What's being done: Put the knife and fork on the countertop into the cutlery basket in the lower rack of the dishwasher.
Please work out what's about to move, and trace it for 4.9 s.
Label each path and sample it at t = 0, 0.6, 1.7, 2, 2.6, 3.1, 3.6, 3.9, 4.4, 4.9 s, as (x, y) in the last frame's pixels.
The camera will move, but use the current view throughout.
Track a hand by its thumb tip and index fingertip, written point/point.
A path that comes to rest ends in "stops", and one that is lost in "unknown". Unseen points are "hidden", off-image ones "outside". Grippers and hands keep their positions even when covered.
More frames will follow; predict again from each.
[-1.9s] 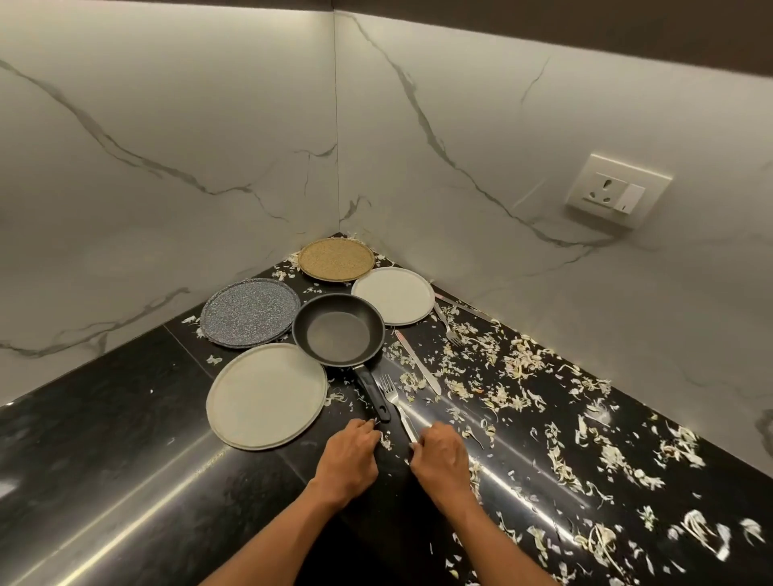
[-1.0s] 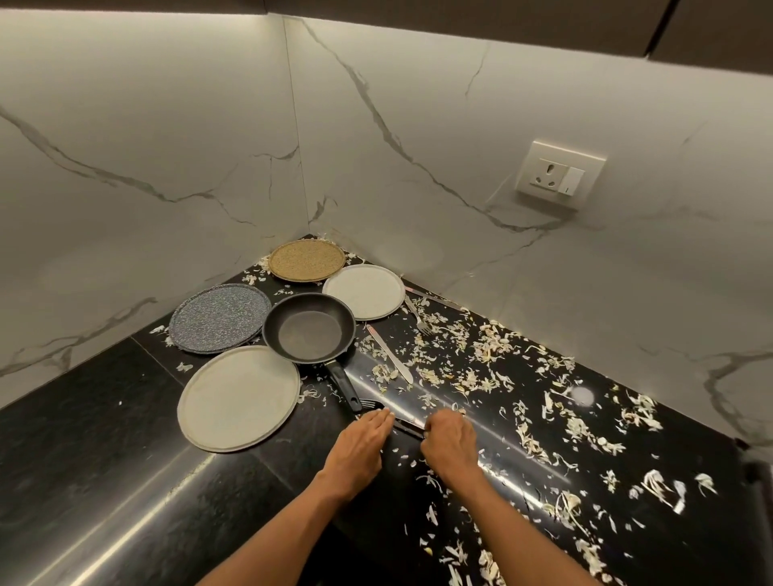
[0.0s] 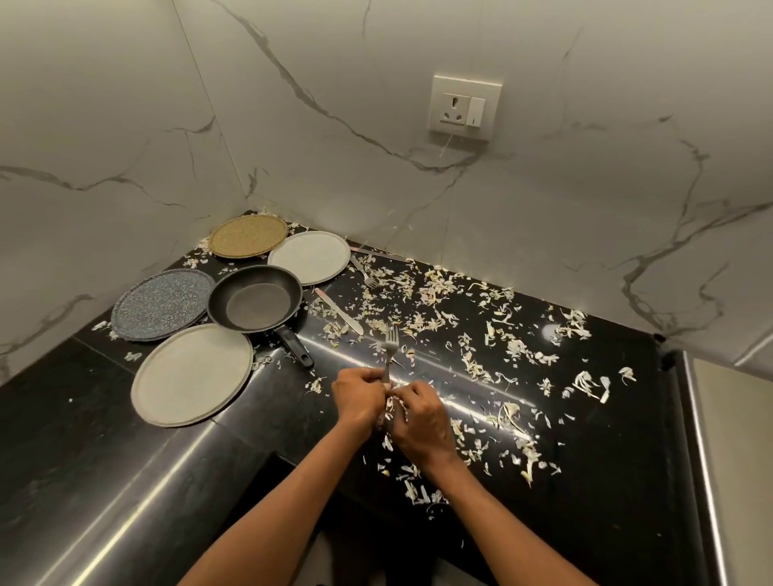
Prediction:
steel fork: (388, 372) (405, 521) outside hidden hidden outside outside outside outside outside
left hand: (386, 392)/(390, 380) (377, 548)/(395, 530) outside unknown
right hand: (400, 403)/(394, 392) (447, 538)/(435, 520) outside unknown

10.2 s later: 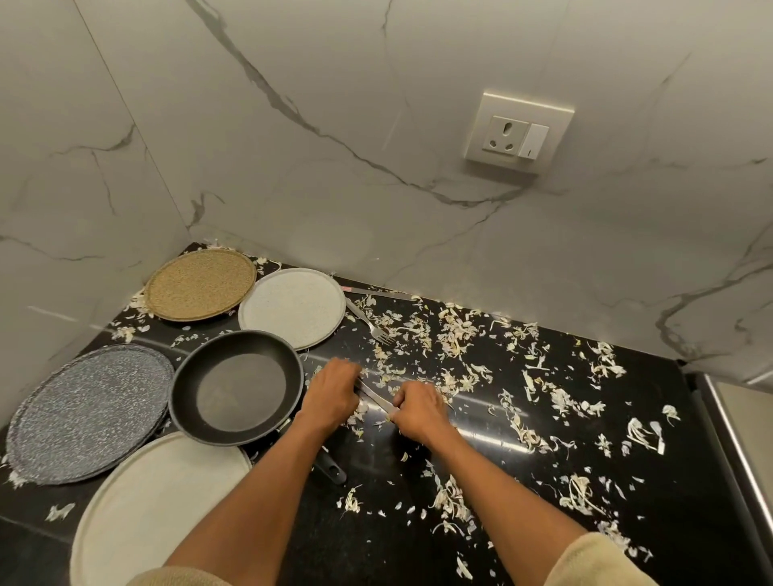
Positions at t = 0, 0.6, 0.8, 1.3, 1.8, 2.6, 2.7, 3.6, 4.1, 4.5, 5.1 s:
table knife with pink-tipped handle: (374, 396) (387, 394) (407, 392) (509, 461) outside outside outside outside outside outside outside
left hand: (348, 390)/(356, 388) (359, 389)/(361, 396) (380, 390)/(383, 394) (481, 480)/(486, 477) outside outside outside unknown
right hand: (394, 414)/(397, 407) (425, 398)/(419, 391) (443, 407)/(440, 399) (574, 501)/(566, 498) outside outside outside unknown

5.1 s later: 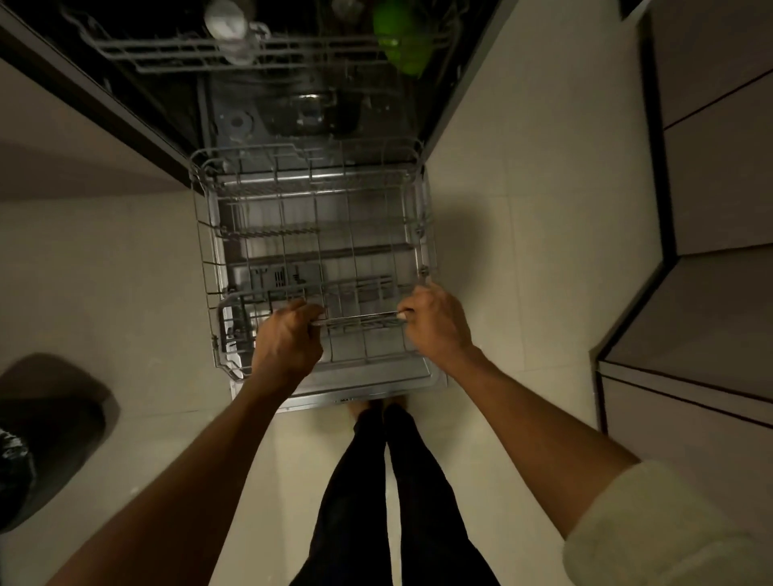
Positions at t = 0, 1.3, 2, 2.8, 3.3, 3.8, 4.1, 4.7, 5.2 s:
left hand: (313, 330)/(324, 320) (327, 342)/(326, 309) (329, 341)/(326, 309) (325, 338)/(319, 303) (260, 293)/(232, 243) outside unknown
right hand: (409, 319)/(402, 317) (388, 322)/(382, 312) (387, 317)/(383, 313) (383, 316)/(381, 309) (276, 289)/(277, 236) outside unknown

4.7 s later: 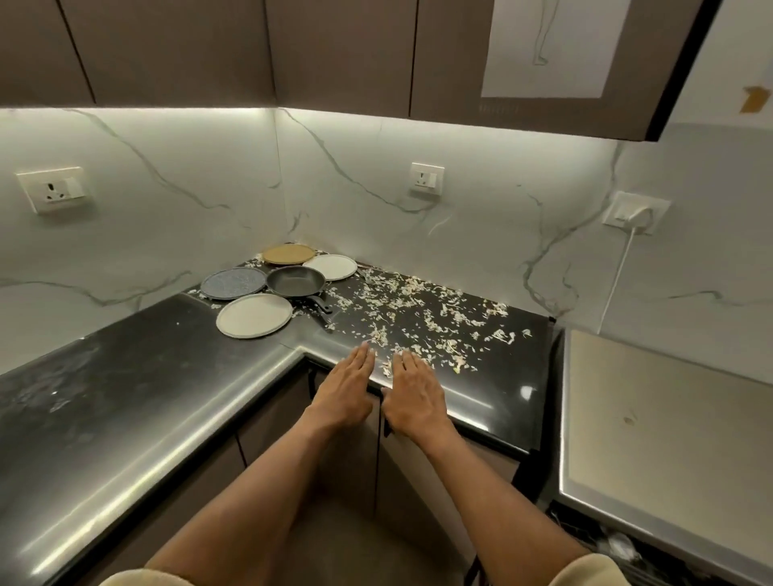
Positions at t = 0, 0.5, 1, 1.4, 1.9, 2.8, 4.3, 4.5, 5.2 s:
steel fork: hidden (362, 275) (362, 275) (362, 275) (362, 275) (387, 301) (399, 399) (395, 440) outside
left hand: (360, 384)/(371, 336) (359, 323)/(367, 292) (354, 294)/(358, 273) (351, 277)/(356, 261) (357, 279)/(363, 267) (372, 283)/(374, 285) (374, 391)/(375, 391) (360, 436)/(365, 438) outside
right hand: (386, 380)/(395, 340) (381, 316)/(384, 292) (370, 293)/(375, 274) (361, 278)/(367, 263) (361, 283)/(365, 271) (405, 302)/(398, 297) (433, 405)/(424, 398) (430, 451)/(421, 446) outside

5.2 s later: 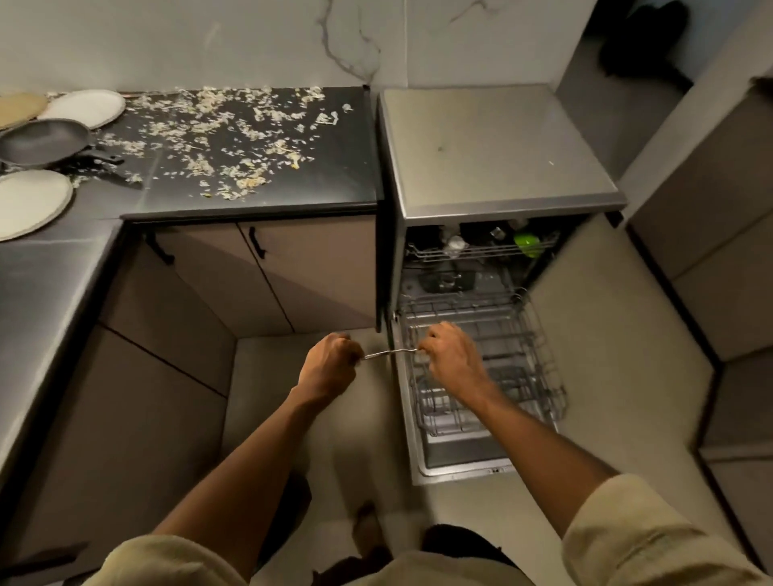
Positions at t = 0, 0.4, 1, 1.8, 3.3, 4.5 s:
steel fork: (390, 352) (506, 402) (586, 441) (538, 391) (497, 392) hidden
left hand: (351, 365)/(364, 363) (481, 414)/(493, 415) (576, 448)/(582, 449) (529, 397)/(529, 387) (490, 408)/(487, 392) (500, 384)/(487, 355)
right hand: (437, 366)/(427, 358) (571, 433)/(561, 418) (673, 461)/(655, 454) (584, 389)/(577, 383) (527, 396)/(521, 389) (524, 368)/(518, 352)

